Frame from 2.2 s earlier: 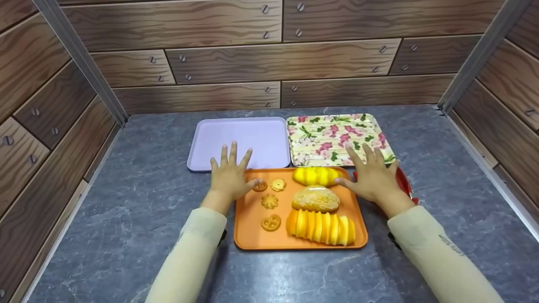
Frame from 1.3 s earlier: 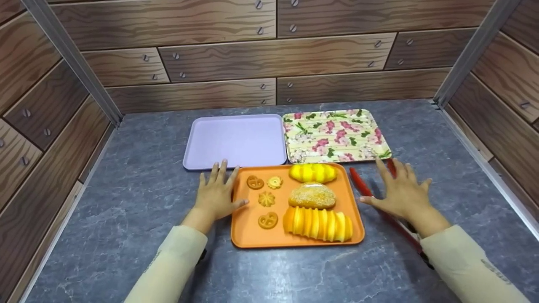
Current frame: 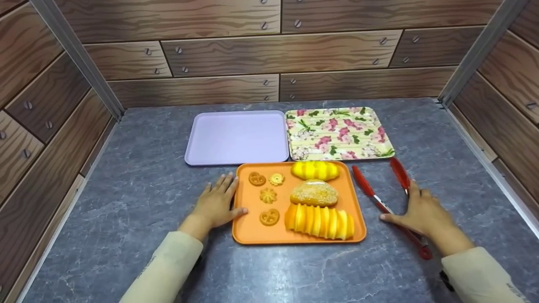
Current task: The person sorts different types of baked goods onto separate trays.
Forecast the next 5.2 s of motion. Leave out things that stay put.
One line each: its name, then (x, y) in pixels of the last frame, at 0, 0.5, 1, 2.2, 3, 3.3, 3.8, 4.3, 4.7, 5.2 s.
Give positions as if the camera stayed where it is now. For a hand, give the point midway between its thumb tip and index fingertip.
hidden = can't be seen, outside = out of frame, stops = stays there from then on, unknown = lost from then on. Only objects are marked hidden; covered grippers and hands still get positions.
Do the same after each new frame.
red kitchen tongs: (392, 205) (390, 203) (391, 201) (402, 176) (383, 170) (379, 170) (375, 167) (370, 169) (369, 170) (374, 172)
right hand: (401, 200) (399, 201) (401, 200) (408, 181) (389, 183) (386, 180) (383, 178) (378, 180) (379, 182) (382, 183)

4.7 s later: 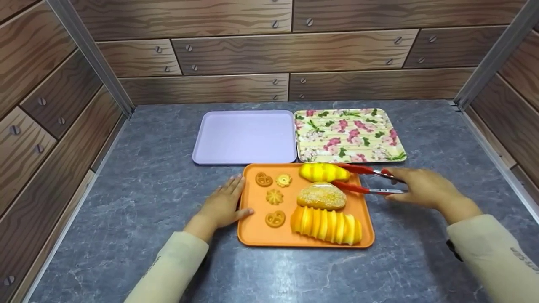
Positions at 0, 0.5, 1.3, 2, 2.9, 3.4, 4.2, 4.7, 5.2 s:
red kitchen tongs: (382, 183) (383, 184) (390, 165) (398, 160) (398, 162) (399, 163) (405, 159) (396, 159) (390, 171)
small yellow striped bread roll: (324, 173) (327, 172) (341, 136) (367, 126) (374, 134) stops
right hand: (389, 187) (392, 188) (396, 170) (404, 167) (404, 176) (405, 176) (412, 166) (403, 165) (397, 178)

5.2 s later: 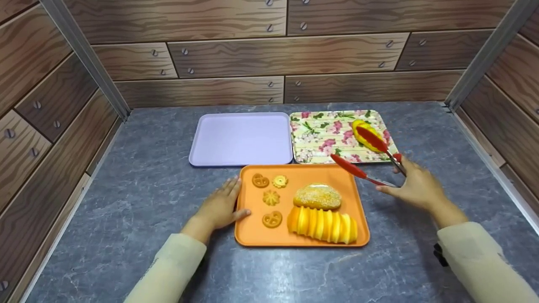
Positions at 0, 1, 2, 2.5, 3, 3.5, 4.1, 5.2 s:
red kitchen tongs: (384, 171) (370, 194) (364, 199) (365, 200) (364, 194) (362, 182) (364, 168) (375, 164)
sesame-topped oval bun: (318, 197) (318, 197) (318, 197) (317, 196) (317, 187) (316, 168) (328, 147) (347, 141)
right hand: (390, 177) (381, 198) (381, 204) (379, 204) (379, 198) (374, 187) (374, 176) (384, 171)

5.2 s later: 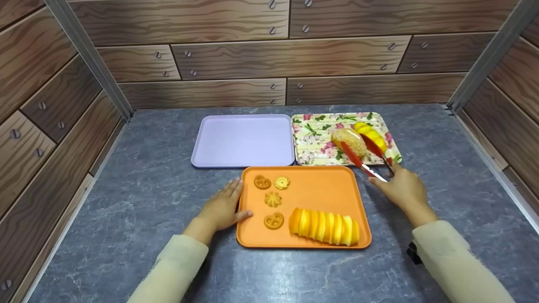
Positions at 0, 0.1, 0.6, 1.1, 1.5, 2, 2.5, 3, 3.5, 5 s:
red kitchen tongs: (376, 166) (377, 166) (377, 167) (378, 166) (376, 167) (370, 174) (365, 188) (363, 201) (360, 215) (359, 222)
right hand: (386, 173) (386, 173) (386, 176) (388, 174) (388, 174) (380, 181) (376, 197) (374, 208) (373, 223) (374, 227)

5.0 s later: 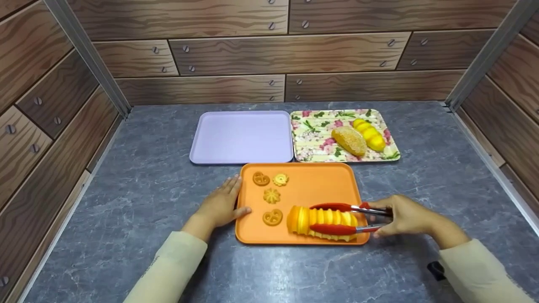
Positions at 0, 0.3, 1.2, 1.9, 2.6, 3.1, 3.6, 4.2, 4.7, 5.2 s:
red kitchen tongs: (357, 219) (357, 214) (345, 178) (343, 162) (340, 154) (337, 153) (336, 152) (336, 153) stops
long ridged orange bread loaf: (323, 222) (322, 215) (313, 168) (318, 147) (320, 139) stops
right hand: (372, 223) (372, 218) (358, 188) (356, 170) (353, 162) (349, 161) (348, 159) (348, 160) (351, 158) (351, 164)

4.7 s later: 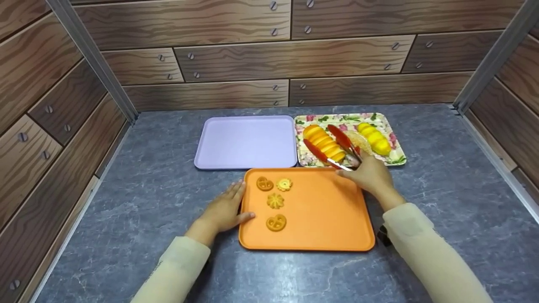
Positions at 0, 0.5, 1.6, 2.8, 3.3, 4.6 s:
red kitchen tongs: (340, 158) (342, 162) (325, 186) (317, 193) (316, 189) (307, 160)
pale round swirl cookie: (285, 184) (285, 184) (285, 184) (286, 183) (284, 178) (281, 146)
right hand: (355, 163) (356, 169) (339, 195) (331, 198) (330, 195) (320, 170)

